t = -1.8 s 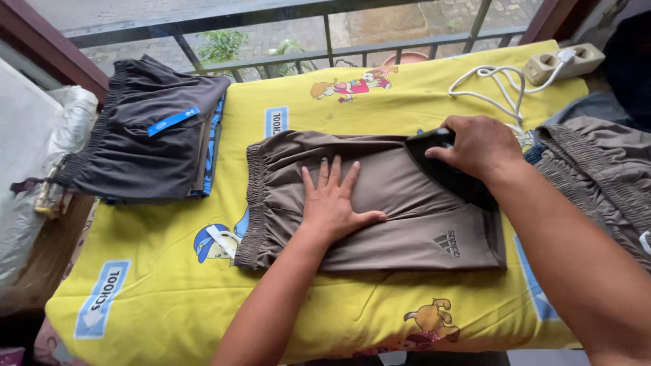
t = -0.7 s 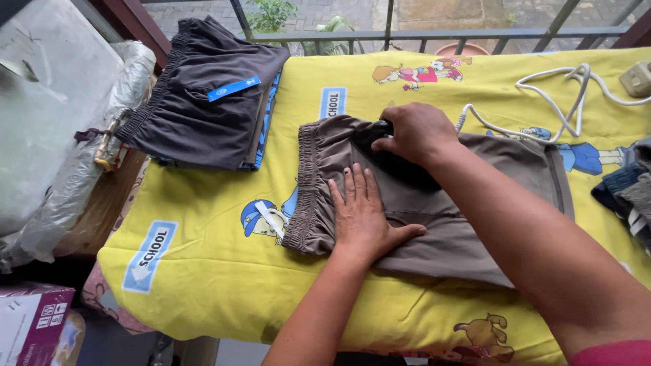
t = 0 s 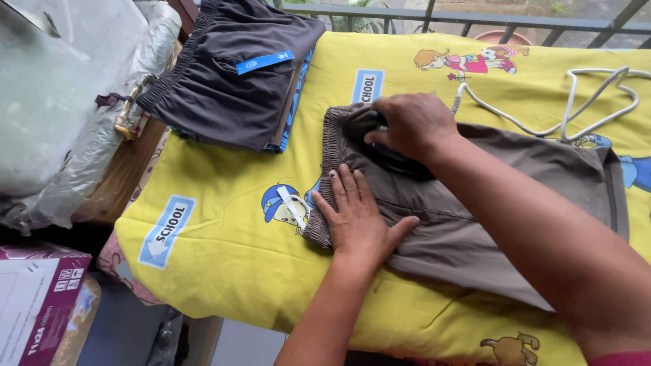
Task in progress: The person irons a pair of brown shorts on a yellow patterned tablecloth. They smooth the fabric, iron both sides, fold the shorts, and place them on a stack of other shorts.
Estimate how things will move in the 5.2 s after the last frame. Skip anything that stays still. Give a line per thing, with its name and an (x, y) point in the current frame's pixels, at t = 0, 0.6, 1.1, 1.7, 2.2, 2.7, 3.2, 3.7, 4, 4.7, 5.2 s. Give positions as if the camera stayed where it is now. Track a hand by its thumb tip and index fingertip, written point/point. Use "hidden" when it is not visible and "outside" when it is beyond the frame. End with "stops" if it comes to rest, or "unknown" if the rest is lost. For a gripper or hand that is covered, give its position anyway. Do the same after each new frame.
black iron with white cord: (387, 143) (374, 131) (349, 134) (442, 177) (481, 152) (569, 177) (553, 233) (544, 269) (527, 255) (473, 274) (431, 267)
left hand: (419, 225)/(357, 174) (417, 225)/(357, 176) (372, 183)/(326, 161) (389, 197)/(356, 169) (461, 166)/(453, 114) (481, 188)/(444, 139) (481, 183)/(443, 139) (468, 187)/(459, 153) (470, 260)/(445, 197) (383, 219)/(356, 180) (355, 205)/(337, 170)
right hand: (371, 139)/(377, 113) (356, 119)/(365, 94) (329, 123)/(333, 106) (420, 161)/(438, 141) (458, 119)/(476, 113) (550, 145)/(588, 138) (548, 182)/(575, 194) (537, 255)/(548, 228) (508, 238)/(515, 211) (461, 272)/(459, 243) (418, 266)/(416, 236)

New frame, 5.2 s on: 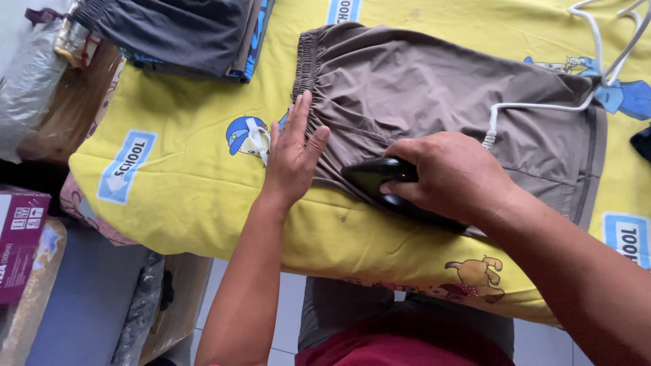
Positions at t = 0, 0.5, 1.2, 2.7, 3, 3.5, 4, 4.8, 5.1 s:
black iron with white cord: (405, 191) (359, 177) (319, 171) (404, 177) (449, 191) (490, 202) (562, 188) (513, 155) (453, 138)
left hand: (327, 128)/(309, 93) (251, 119)/(260, 89) (209, 154)/(212, 109) (353, 159)/(326, 112) (352, 161)/(327, 113) (434, 167)/(404, 115) (440, 177)/(404, 118) (441, 176)/(384, 114) (442, 177)/(378, 111)
right hand: (391, 190)/(391, 161) (344, 173)/(351, 147) (301, 165)/(327, 148) (378, 167)/(411, 149) (428, 178)/(462, 156) (475, 184)/(517, 171) (545, 159)/(600, 158) (505, 154)/(517, 127) (434, 134)/(452, 109)

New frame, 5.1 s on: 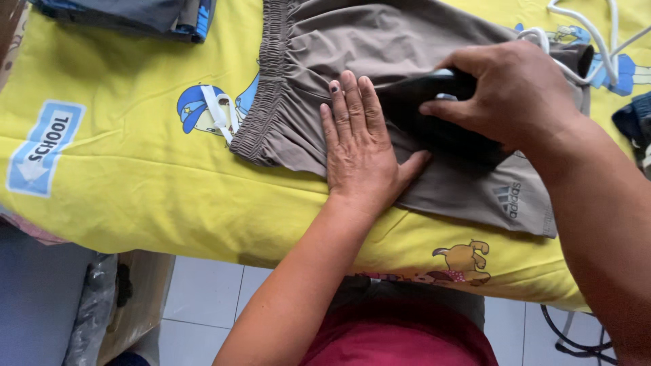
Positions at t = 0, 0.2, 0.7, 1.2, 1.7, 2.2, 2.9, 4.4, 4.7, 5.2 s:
black iron with white cord: (446, 114) (423, 99) (384, 74) (372, 60) (397, 67) (326, 58) (329, 20) (562, 88) (521, 72) (553, 59)
left hand: (429, 156)/(363, 81) (429, 158)/(361, 81) (430, 154)/(357, 85) (430, 152)/(358, 90) (379, 144)/(293, 79) (377, 145)/(303, 81) (377, 146)/(302, 85) (434, 107)/(404, 53) (430, 111)/(404, 57) (438, 113)/(437, 67)
right hand: (426, 109)/(445, 81) (396, 93)/(429, 70) (361, 66)/(385, 39) (345, 51)/(374, 25) (373, 52)/(389, 33) (301, 48)/(325, 16) outside (545, 60)/(594, 56) (504, 59)/(543, 35) (540, 19)/(594, 12)

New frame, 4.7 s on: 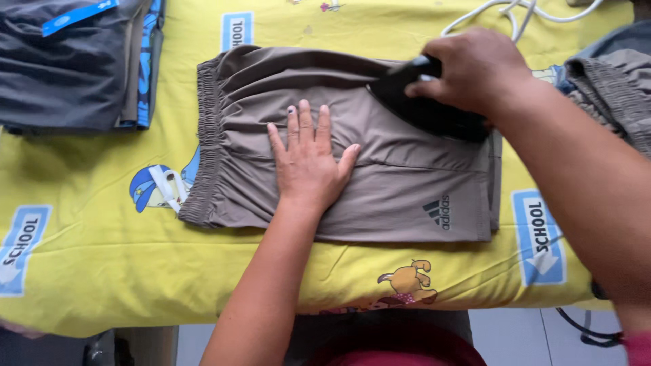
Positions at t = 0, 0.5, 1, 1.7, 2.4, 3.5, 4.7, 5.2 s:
black iron with white cord: (429, 100) (461, 80) (505, 95) (514, 92) (413, 136) (419, 164) (424, 159) (438, 172)
left hand: (358, 148)/(324, 107) (361, 151)/(348, 113) (450, 217)/(444, 213) (258, 93)/(259, 99) (318, 233)/(311, 187) (377, 226)/(365, 237) (490, 323)/(508, 254) (482, 356)/(495, 259)
right hand: (410, 92)/(438, 66) (437, 50)/(482, 36) (487, 58)/(534, 51) (496, 54)/(541, 64) (384, 126)/(409, 105) (400, 163)/(425, 142) (401, 156)/(431, 137) (415, 166)/(445, 143)

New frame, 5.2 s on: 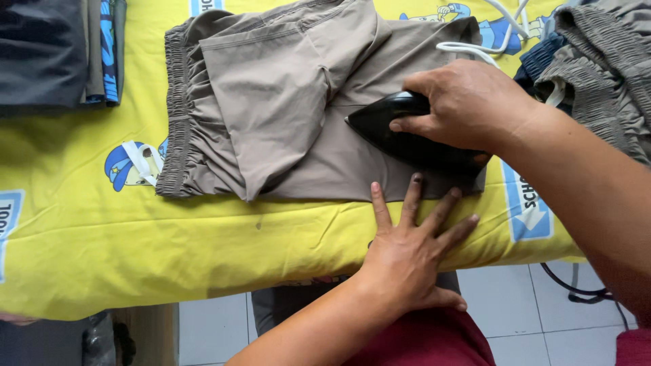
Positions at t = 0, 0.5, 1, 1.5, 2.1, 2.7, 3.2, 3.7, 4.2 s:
black iron with white cord: (419, 132) (421, 136) (420, 138) (424, 142) (430, 150) (409, 170) (381, 162) (345, 169) (295, 180)
left hand: (467, 313)/(478, 217) (452, 278)/(430, 188) (429, 187)/(410, 169) (416, 193)/(390, 185) (417, 199)/(347, 119) (383, 198)/(323, 132) (326, 178)/(291, 123) (293, 196)/(249, 122) (226, 152)/(194, 111)
right hand: (395, 128)/(426, 102) (403, 134)/(421, 97) (401, 133)/(436, 109) (408, 137)/(444, 116) (411, 144)/(444, 127) (403, 173)/(426, 153) (371, 163)/(383, 135) (330, 173)/(355, 147) (282, 190)/(303, 166)

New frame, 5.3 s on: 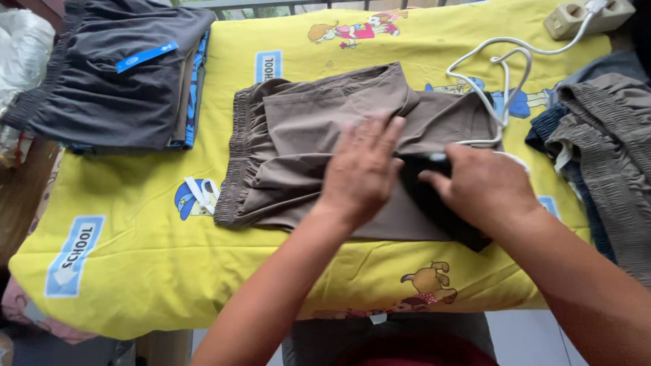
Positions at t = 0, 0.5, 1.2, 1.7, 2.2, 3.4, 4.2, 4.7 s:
black iron with white cord: (448, 195) (466, 141) (479, 122) (444, 124) (436, 116) (419, 129) (386, 117) (366, 120)
brown Adidas shorts: (361, 160) (361, 160) (361, 160) (361, 160) (361, 160) (366, 176) (367, 180) (368, 185)
left hand: (399, 163)/(400, 119) (437, 198)/(426, 148) (483, 240)/(501, 199) (494, 246)/(512, 218) (404, 98)/(393, 102) (341, 104)/(303, 85) (357, 145)/(353, 133) (319, 148)/(299, 119)
right hand: (431, 179)/(453, 169) (455, 104)/(481, 104) (459, 100)/(488, 95) (421, 112)/(444, 99) (416, 96)/(436, 90) (401, 124)/(404, 109) (369, 102)/(386, 93) (350, 111)/(361, 100)

